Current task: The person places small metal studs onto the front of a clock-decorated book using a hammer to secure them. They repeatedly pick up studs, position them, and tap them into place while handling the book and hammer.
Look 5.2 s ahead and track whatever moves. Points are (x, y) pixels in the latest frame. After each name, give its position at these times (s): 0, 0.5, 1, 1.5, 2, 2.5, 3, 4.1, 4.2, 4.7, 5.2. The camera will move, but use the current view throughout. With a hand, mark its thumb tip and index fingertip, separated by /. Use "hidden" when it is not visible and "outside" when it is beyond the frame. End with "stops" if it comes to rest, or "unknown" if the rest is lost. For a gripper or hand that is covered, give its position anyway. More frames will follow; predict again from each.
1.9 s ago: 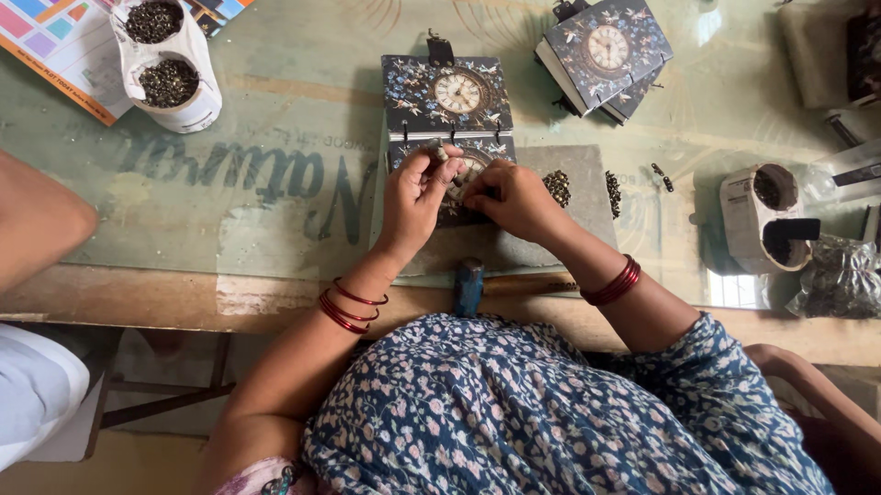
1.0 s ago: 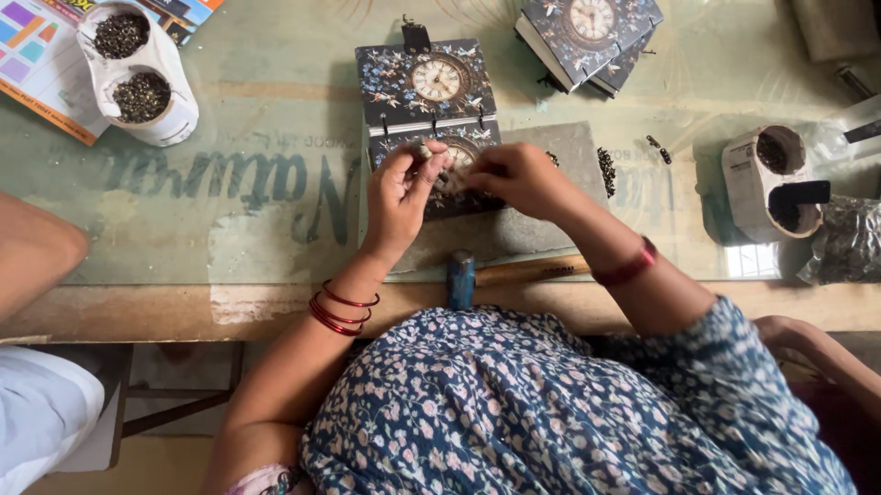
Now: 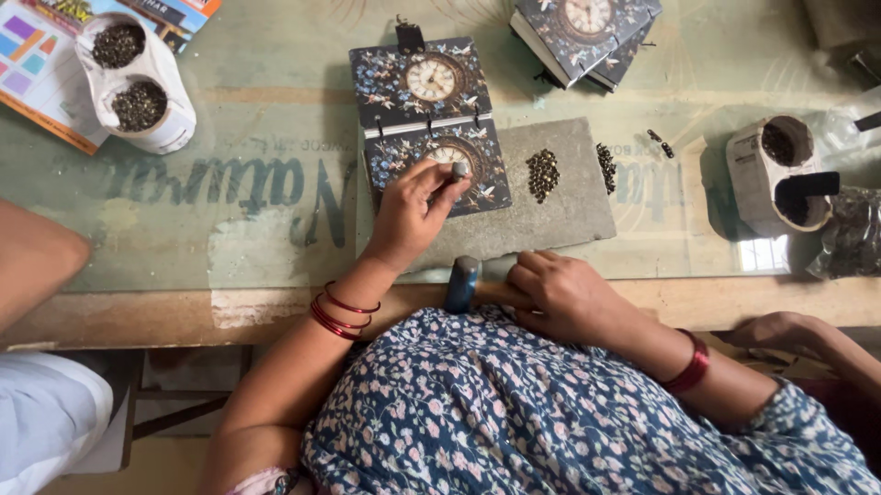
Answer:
clock-decorated book: (428, 128) (428, 128) (428, 128) (428, 128) (418, 129) (446, 182) (413, 188) (443, 323) (444, 326) (420, 331) (424, 330)
blue-headed hammer with wooden handle: (502, 293) (734, 196) (676, 203) (680, 248) (653, 234) stops
small steel punch: (458, 170) (465, 171) (448, 167) (397, 150) (386, 160) hidden hidden (369, 262) (374, 262) stops
left hand: (466, 183)/(466, 174) (471, 185)/(468, 178) (458, 181)/(460, 176) (412, 163)/(424, 161) (403, 160)/(410, 174) (425, 207)/(408, 162) (391, 216)/(390, 221) (408, 294)/(422, 258) (412, 295)/(427, 262) (411, 285)/(423, 261) (410, 274)/(425, 258)
right hand: (516, 307)/(518, 282) (634, 183)/(642, 188) (646, 219)/(670, 190) (669, 251)/(685, 227) (473, 139)/(494, 122) (481, 179)/(501, 157) (476, 236)/(504, 159) (516, 286)/(505, 256) (526, 286)/(502, 262) (486, 317)/(468, 271) (466, 313)/(453, 240)

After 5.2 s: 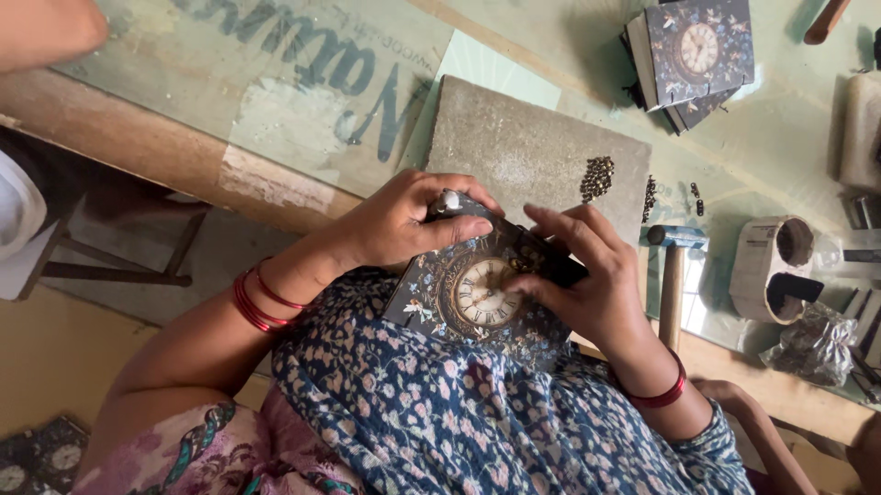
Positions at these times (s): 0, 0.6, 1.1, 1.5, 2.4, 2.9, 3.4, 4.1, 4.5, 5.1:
clock-decorated book: (486, 289) (260, 241) hidden hidden hidden hidden hidden hidden hidden hidden
clock-decorated book: (692, 51) (692, 51) (715, 90) (726, 88) (756, 81) (540, 56) (540, 53) (544, 28) stops
small steel punch: (446, 203) (157, 149) hidden hidden (222, 202) (323, 174) (508, 132) (517, 88) (529, 58) (542, 22)
left hand: (482, 227)/(492, 217) (202, 157)/(222, 162) (80, 329)/(92, 337) (141, 296)/(147, 303) (257, 185)/(269, 177) (368, 163)/(369, 143) (502, 142)/(529, 119) (521, 96)/(530, 84) (542, 80)/(522, 60) (534, 47)/(544, 23)
right hand: (508, 288)/(534, 212) (546, 252)/(552, 224) (704, 79)/(721, 64) unknown

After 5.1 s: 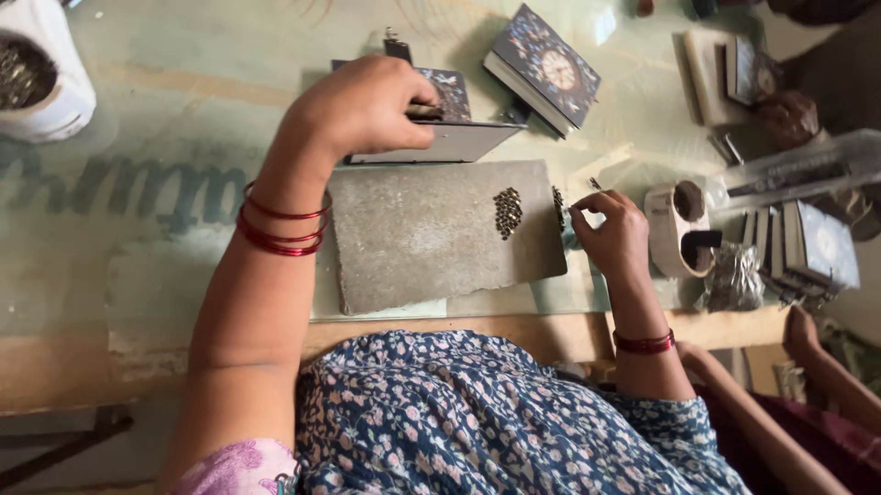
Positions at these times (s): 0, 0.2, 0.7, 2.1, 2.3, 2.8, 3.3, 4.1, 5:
clock-decorated book: (429, 118) (425, 126) (414, 134) (420, 119) (417, 120) (430, 115) (445, 120) (467, 116) (455, 114)
small steel punch: (425, 111) (432, 105) (445, 113) hidden hidden hidden hidden hidden hidden
left hand: (424, 134)/(427, 110) (428, 131)/(418, 111) (431, 144)/(434, 123) (432, 130)/(441, 128) (432, 134)/(440, 132) (438, 129)/(437, 121) (452, 123)/(449, 103) (449, 112)/(451, 101) (455, 103)/(450, 94)
right hand: (572, 211)/(577, 206) (542, 200)/(545, 192) (446, 156)/(452, 151) (588, 224)/(591, 207) (582, 221)/(581, 204) (579, 219)/(577, 207) (582, 213)/(581, 206) (592, 194)/(592, 192) (461, 138)/(466, 139)

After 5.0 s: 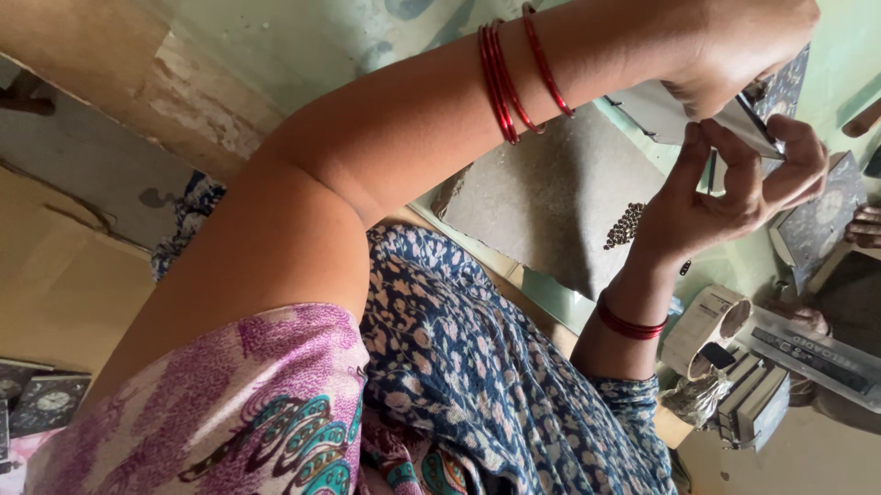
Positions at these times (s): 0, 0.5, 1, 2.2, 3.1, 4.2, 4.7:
clock-decorated book: (695, 99) (690, 97) (690, 97) (640, 68) (673, 86) (682, 100) (706, 113)
left hand: (687, 83)/(700, 71) (693, 86)/(706, 72) (700, 85)/(713, 67) (660, 131)/(667, 113) (595, 187)/(602, 166) (572, 185)/(624, 170) (574, 189)/(629, 170)
right hand: (685, 130)/(704, 140) (691, 124)/(714, 137) (690, 120)/(700, 135) (676, 147)/(709, 124) (598, 199)/(638, 159) (601, 219)/(644, 186) (666, 255)/(685, 249)

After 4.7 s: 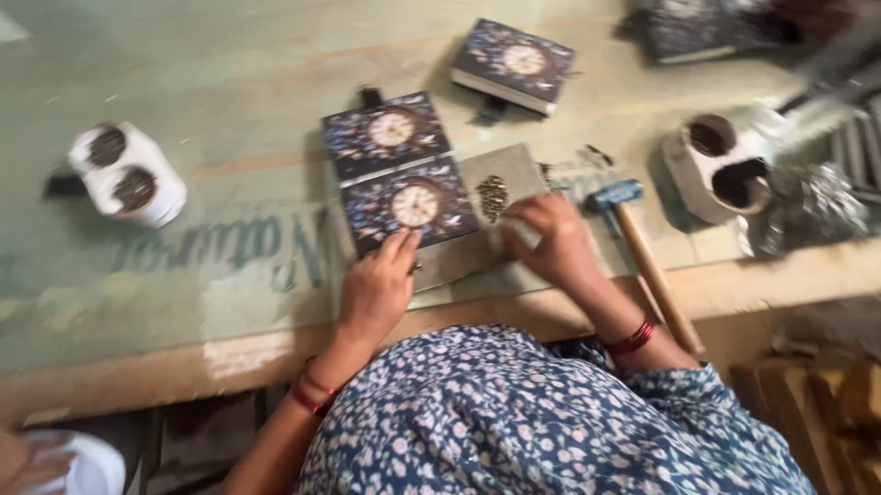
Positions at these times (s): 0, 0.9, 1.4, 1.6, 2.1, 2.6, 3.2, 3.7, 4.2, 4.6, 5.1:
blue-headed hammer with wooden handle: (635, 239) (635, 239) (635, 239) (635, 239) (635, 239) (635, 239) (635, 239) (635, 239) (635, 239) (635, 239) (591, 214)
small steel punch: (414, 268) (439, 262) (432, 265) (431, 263) (435, 265) (430, 274) (436, 275) (419, 234) (424, 223) (419, 222) (393, 206)
left hand: (408, 273)/(416, 233) (428, 266)/(424, 235) (431, 272)/(420, 238) (429, 270)/(419, 237) (422, 273)/(419, 245) (430, 280)/(423, 242) (432, 279)/(426, 254) (424, 231)/(425, 214) (428, 229)/(425, 214) (425, 228)/(422, 206) (401, 209)/(402, 198)
right hand: (512, 227)/(512, 213) (555, 175)/(551, 167) (456, 233)/(448, 229) (456, 234)/(446, 228) (454, 226)/(453, 220) (436, 228)/(434, 220) (439, 228)/(431, 218) (466, 242)/(452, 224) (465, 244)/(452, 226) (574, 233)/(583, 208) (593, 224)/(593, 203)

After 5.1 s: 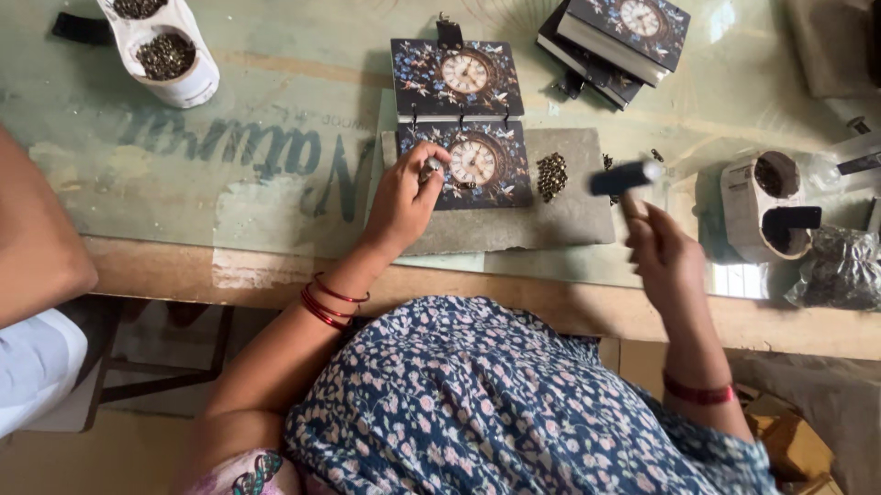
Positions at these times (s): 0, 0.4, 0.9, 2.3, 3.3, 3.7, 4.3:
blue-headed hammer with wooden handle: (637, 217) (497, 198) (675, 227) stops
small steel punch: (431, 169) (435, 172) (457, 205) (463, 213) (461, 234) stops
left hand: (438, 173)/(442, 162) (439, 179)/(444, 162) (456, 210)/(467, 191) (456, 219)/(461, 192) (457, 237)/(460, 212) stops
right hand: (633, 226)/(637, 204) (507, 206)/(504, 174) (668, 234)/(687, 214) (550, 207)/(556, 202) (473, 190)/(468, 182) (472, 192)/(471, 180) (462, 190)/(471, 166)

